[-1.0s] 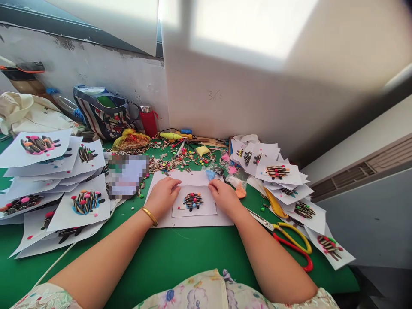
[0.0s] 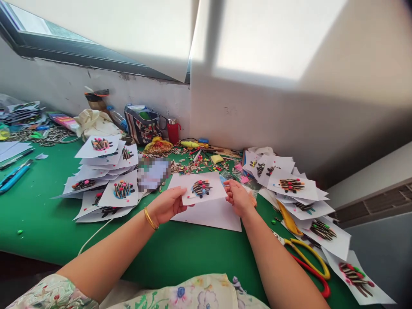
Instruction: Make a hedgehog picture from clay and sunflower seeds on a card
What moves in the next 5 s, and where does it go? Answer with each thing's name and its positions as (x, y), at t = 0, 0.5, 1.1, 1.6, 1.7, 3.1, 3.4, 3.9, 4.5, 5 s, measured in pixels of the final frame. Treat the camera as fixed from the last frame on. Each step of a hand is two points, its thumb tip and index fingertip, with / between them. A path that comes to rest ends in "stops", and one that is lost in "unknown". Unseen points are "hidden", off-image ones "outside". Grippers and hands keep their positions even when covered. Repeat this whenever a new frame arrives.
hedgehog picture card: (202, 188) (153, 180) (103, 198) (101, 199) (98, 198) (104, 193) stops
left hand: (188, 189)/(192, 190) (146, 193)/(150, 186) (101, 212)/(105, 200) (102, 213)/(105, 201) (100, 212)/(102, 201) (184, 227)/(191, 213) (185, 229)/(193, 218) (182, 231)/(191, 222) (184, 230)/(192, 222) (184, 232)/(190, 226)
right hand: (229, 178)/(226, 184) (223, 183)/(221, 187) (223, 184)/(219, 187) (221, 185)/(218, 189) (221, 185)/(218, 189) (212, 199)/(210, 198) (206, 204)/(203, 202) (191, 171)/(187, 170) (197, 188)/(194, 184) (203, 197)/(200, 192)

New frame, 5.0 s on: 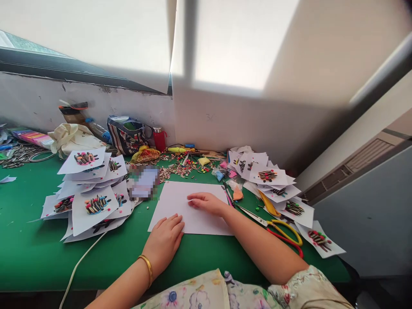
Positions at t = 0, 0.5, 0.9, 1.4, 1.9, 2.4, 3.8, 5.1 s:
white paper sheet: hidden hidden hidden hidden hidden (219, 219) (219, 237) (219, 237)
left hand: (181, 231)/(186, 226) (181, 232)/(187, 226) (180, 232)/(186, 227) (182, 231)/(184, 230) (204, 236)/(208, 232) (195, 224)/(194, 227) (166, 198)/(175, 196) (177, 200)/(177, 194)
right hand: (195, 197)/(192, 193) (188, 206)/(182, 201) (175, 188)/(168, 186) (197, 197)/(195, 188) (214, 188)/(212, 184) (235, 177)/(230, 175) (215, 200)/(210, 198) (215, 194)/(212, 190)

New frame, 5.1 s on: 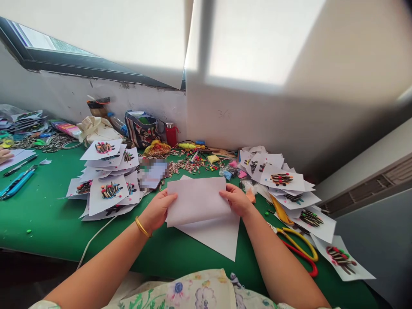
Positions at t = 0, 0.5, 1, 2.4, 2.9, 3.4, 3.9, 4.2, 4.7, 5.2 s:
white paper sheet: (197, 200) (196, 202) (196, 202) (194, 206) (197, 209) (203, 190) (201, 194) (201, 194) (198, 200) (199, 206)
left hand: (181, 194)/(182, 189) (181, 193)/(180, 191) (181, 193)/(180, 191) (182, 191)/(179, 191) (189, 190)/(187, 190) (161, 165)/(177, 166) (194, 195)/(192, 189) (189, 195)/(188, 194) (188, 195)/(188, 188) (179, 197)/(175, 197)
right hand: (220, 193)/(218, 188) (219, 192)/(219, 192) (218, 193)/(219, 192) (218, 204)/(214, 199) (215, 197)/(210, 195) (217, 185)/(215, 185) (212, 189)/(211, 189) (212, 189)/(211, 191) (210, 194)/(209, 195) (212, 199)/(211, 201)

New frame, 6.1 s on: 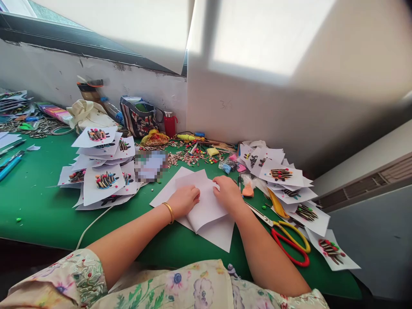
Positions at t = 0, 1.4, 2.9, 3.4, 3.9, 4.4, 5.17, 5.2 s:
white paper sheet: (203, 202) (201, 204) (202, 201) (201, 198) (199, 197) (213, 179) (202, 183) (202, 182)
left hand: (198, 199)/(198, 200) (202, 232)/(206, 206) (184, 201)/(186, 186) (175, 182)/(180, 184) (178, 177)/(182, 178) (178, 161)/(184, 165) (183, 166)/(181, 160) (183, 166)/(186, 162)
right hand: (216, 188)/(212, 182) (204, 196)/(199, 185) (197, 239)/(188, 227) (194, 245)/(190, 230) (195, 234)/(192, 230) (237, 185)/(235, 188) (221, 197)/(221, 201) (221, 198)/(221, 201)

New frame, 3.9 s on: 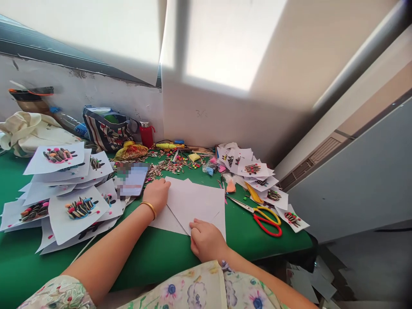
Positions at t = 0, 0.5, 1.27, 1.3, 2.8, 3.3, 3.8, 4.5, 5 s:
white paper sheet: (191, 203) (205, 184) (193, 190) (193, 189) (196, 195) (186, 180) (178, 173) (177, 172) (182, 178)
red and yellow scissors: (257, 214) (257, 214) (257, 214) (257, 214) (252, 210) (259, 219) (225, 230) (220, 231) (219, 225)
left hand: (167, 188)/(171, 189) (167, 172)/(172, 175) (172, 177)/(168, 171) (172, 176)/(173, 173) (189, 195)/(193, 191) (179, 181)/(180, 174) (168, 176)/(170, 168) (166, 176)/(168, 167) (171, 178)/(174, 170)
right hand: (194, 239)/(190, 237) (226, 185)/(225, 188) (213, 199)/(213, 202) (213, 199)/(212, 202) (255, 211)/(250, 203) (268, 227)/(259, 208) (232, 233)/(217, 224) (233, 232)/(211, 229) (235, 227)/(210, 224)

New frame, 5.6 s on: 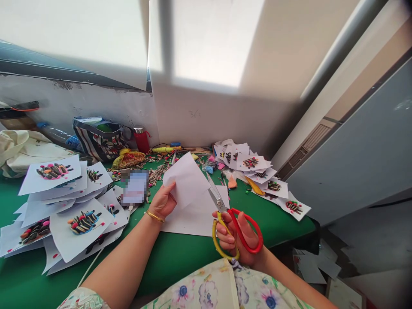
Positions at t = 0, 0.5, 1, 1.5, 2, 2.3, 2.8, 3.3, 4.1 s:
white paper sheet: (187, 181) (185, 180) (191, 184) (186, 184) (179, 178) (178, 177) (189, 182) (191, 184) (193, 184)
red and yellow scissors: (226, 216) (226, 217) (225, 214) (232, 212) (229, 221) (229, 225) (223, 215) (223, 210) (223, 210)
left hand: (176, 182)/(175, 173) (175, 182)/(175, 173) (183, 186)/(184, 176) (181, 184)/(178, 174) (171, 180)/(169, 171) (170, 179)/(168, 171) (180, 184)/(179, 174) (183, 186)/(182, 175) (186, 188)/(185, 178)
right hand: (240, 212)/(216, 216) (242, 212)/(216, 216) (242, 207)/(216, 212) (242, 206)/(222, 209) (246, 215)/(219, 222) (246, 219)/(219, 227) (239, 205)/(214, 215) (233, 200)/(213, 208) (230, 201)/(221, 212)

